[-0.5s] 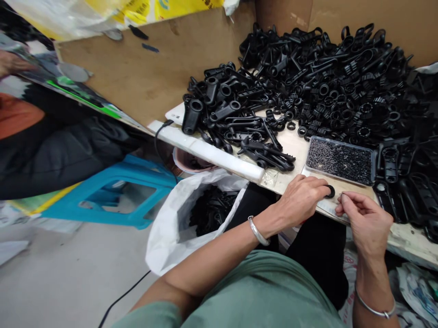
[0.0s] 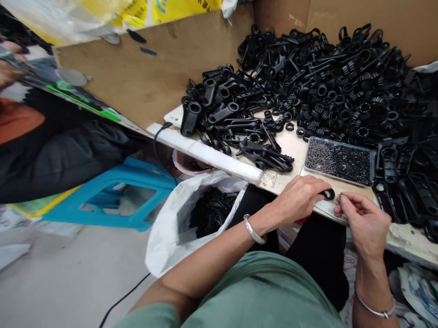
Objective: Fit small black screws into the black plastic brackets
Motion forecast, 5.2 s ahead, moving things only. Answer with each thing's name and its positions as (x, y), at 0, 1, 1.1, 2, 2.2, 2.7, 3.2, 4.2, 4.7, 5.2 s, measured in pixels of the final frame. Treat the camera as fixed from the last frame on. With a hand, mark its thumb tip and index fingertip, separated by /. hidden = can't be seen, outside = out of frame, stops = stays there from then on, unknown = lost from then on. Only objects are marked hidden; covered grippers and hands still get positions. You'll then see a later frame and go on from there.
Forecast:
left hand: (323, 196)/(330, 193) (319, 190)/(326, 193) (320, 190)/(327, 192) (322, 198)/(331, 192) (322, 201)/(328, 189) (317, 203)/(328, 188) (317, 205)/(328, 189) (318, 199)/(324, 196) (320, 203)/(322, 206) (319, 204)/(322, 208)

